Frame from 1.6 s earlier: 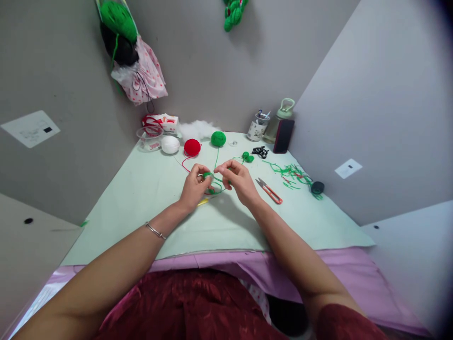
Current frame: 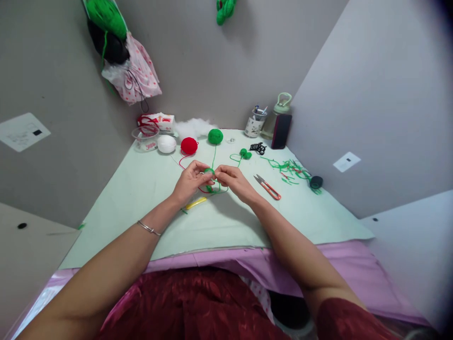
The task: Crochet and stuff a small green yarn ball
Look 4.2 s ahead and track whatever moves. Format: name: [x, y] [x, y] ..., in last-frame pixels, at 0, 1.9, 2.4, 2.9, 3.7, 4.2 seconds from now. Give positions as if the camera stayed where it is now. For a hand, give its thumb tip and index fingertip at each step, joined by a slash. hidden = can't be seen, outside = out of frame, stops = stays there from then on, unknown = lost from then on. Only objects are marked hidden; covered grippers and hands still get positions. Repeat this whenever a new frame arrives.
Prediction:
large white stuffing clump: [194, 127] [194, 127] [194, 127] [194, 127] [194, 125] [208, 113]
right hand: [215, 174]/[217, 181] [212, 182]/[214, 186] [218, 174]/[217, 179] [212, 172]/[212, 173] [215, 175]/[217, 180] [218, 173]/[219, 179]

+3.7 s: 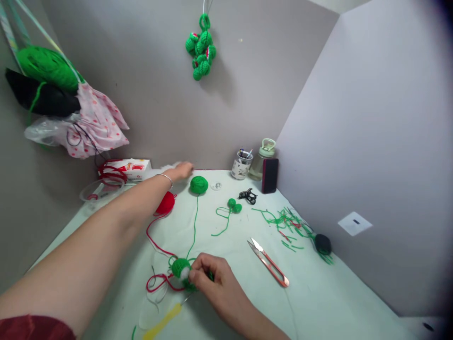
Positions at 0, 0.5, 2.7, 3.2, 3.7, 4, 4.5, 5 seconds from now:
small green crochet ball: [182, 269] [183, 267] [171, 168] [166, 168] [288, 262] [183, 264] stops
large white stuffing clump: [172, 170] [187, 159] [183, 168] stops
small white stuffing tuft: hidden hidden [153, 179] [119, 163] [138, 250] [150, 262] [169, 246] [167, 256]
left hand: [199, 164]/[198, 161] [183, 129]/[180, 128] [162, 156]/[163, 154] [119, 151]/[129, 152] [156, 226]/[150, 225] [159, 231]/[167, 245] [172, 239]/[175, 237] [176, 252]/[170, 248]
right hand: [189, 277]/[193, 285] [193, 272]/[195, 281] [169, 165]/[171, 167] [164, 164]/[167, 164] [281, 289]/[281, 280] [183, 273]/[195, 278] [184, 268]/[193, 276] [182, 270]/[195, 280]

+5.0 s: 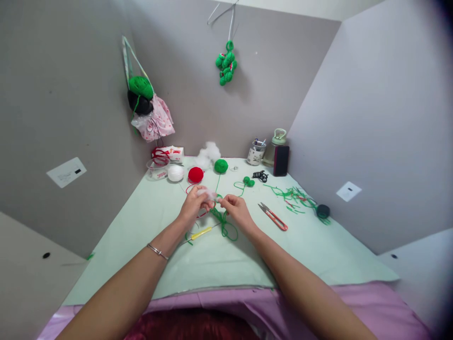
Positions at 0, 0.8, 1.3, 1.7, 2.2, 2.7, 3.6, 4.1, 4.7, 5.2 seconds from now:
small white stuffing tuft: [207, 195] [218, 201] [215, 201] [213, 202] [215, 205] [212, 208] [219, 205] [216, 207] [214, 212] [218, 211]
left hand: [212, 191]/[207, 191] [219, 200]/[214, 191] [217, 195]/[215, 190] [215, 194]/[214, 191] [218, 198]/[217, 194] [216, 195]/[216, 192] [221, 199]/[220, 193] [216, 195]/[216, 193] [216, 196]/[216, 194] [218, 199]/[216, 195]
right hand: [217, 198]/[223, 208] [222, 199]/[224, 207] [217, 204]/[220, 210] [216, 199]/[219, 208] [218, 204]/[223, 211] [214, 205]/[219, 213] [222, 206]/[225, 209] [217, 202]/[224, 210] [216, 209]/[221, 213] [216, 199]/[224, 210]

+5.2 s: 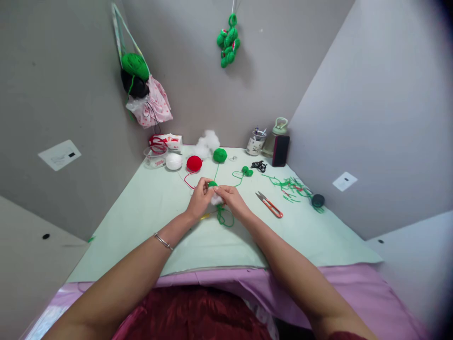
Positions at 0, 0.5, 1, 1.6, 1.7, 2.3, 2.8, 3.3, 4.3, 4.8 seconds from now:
small green crochet ball: [212, 185] [216, 184] [212, 187] [216, 183] [214, 182] [214, 183] [212, 184] [209, 185] [198, 180] [208, 184]
small white stuffing tuft: [216, 198] [218, 196] [212, 198] [218, 193] [216, 192] [218, 192] [215, 194] [215, 191] [203, 188] [209, 194]
left hand: [217, 186]/[215, 183] [218, 185]/[216, 182] [213, 182]/[213, 181] [219, 187]/[216, 182] [216, 184]/[215, 182] [214, 182]/[214, 182] [215, 183]/[214, 181] [213, 183]/[214, 181] [203, 176]/[204, 175] [211, 181]/[213, 181]

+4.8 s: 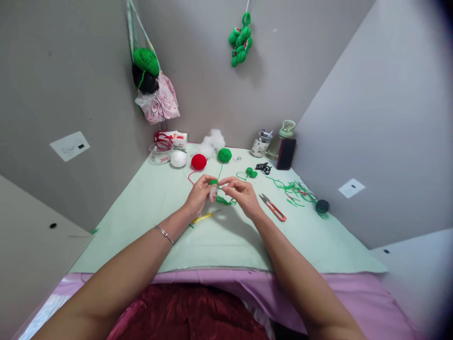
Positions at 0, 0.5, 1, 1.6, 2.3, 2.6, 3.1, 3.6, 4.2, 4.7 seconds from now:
small white stuffing tuft: [213, 193] [214, 195] [223, 192] [220, 194] [217, 193] [217, 194] [220, 193] [220, 193] [217, 193] [214, 193]
left hand: [217, 180]/[217, 180] [215, 182]/[217, 181] [221, 184]/[223, 184] [221, 186]/[220, 185] [221, 184]/[220, 184] [221, 185]/[223, 184] [225, 187]/[223, 183] [223, 187]/[223, 182] [216, 187]/[216, 182] [216, 179]/[216, 182]
right hand: [223, 185]/[229, 195] [218, 193]/[221, 196] [222, 188]/[228, 194] [218, 189]/[226, 197] [221, 191]/[225, 196] [220, 189]/[226, 196] [223, 189]/[228, 196] [223, 189]/[228, 195] [214, 195]/[216, 199] [218, 190]/[223, 197]

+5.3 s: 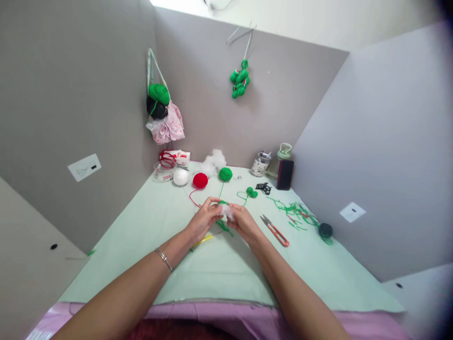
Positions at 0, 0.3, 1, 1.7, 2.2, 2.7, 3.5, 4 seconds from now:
small green crochet ball: [223, 204] [218, 206] [216, 207] [214, 205] [218, 206] [218, 207] [214, 209] [219, 211]
small white stuffing tuft: [227, 212] [221, 213] [221, 211] [217, 210] hidden hidden hidden hidden
left hand: [226, 207]/[221, 203] [219, 202]/[220, 203] [219, 203]/[220, 201] [217, 201]/[216, 199] [221, 206]/[216, 204] [217, 202]/[217, 203] stops
right hand: [225, 209]/[230, 214] [220, 211]/[225, 218] [221, 208]/[224, 216] [219, 206]/[220, 216] [221, 210]/[224, 217] [216, 211]/[221, 218] [217, 214]/[216, 219] [218, 216]/[223, 212]

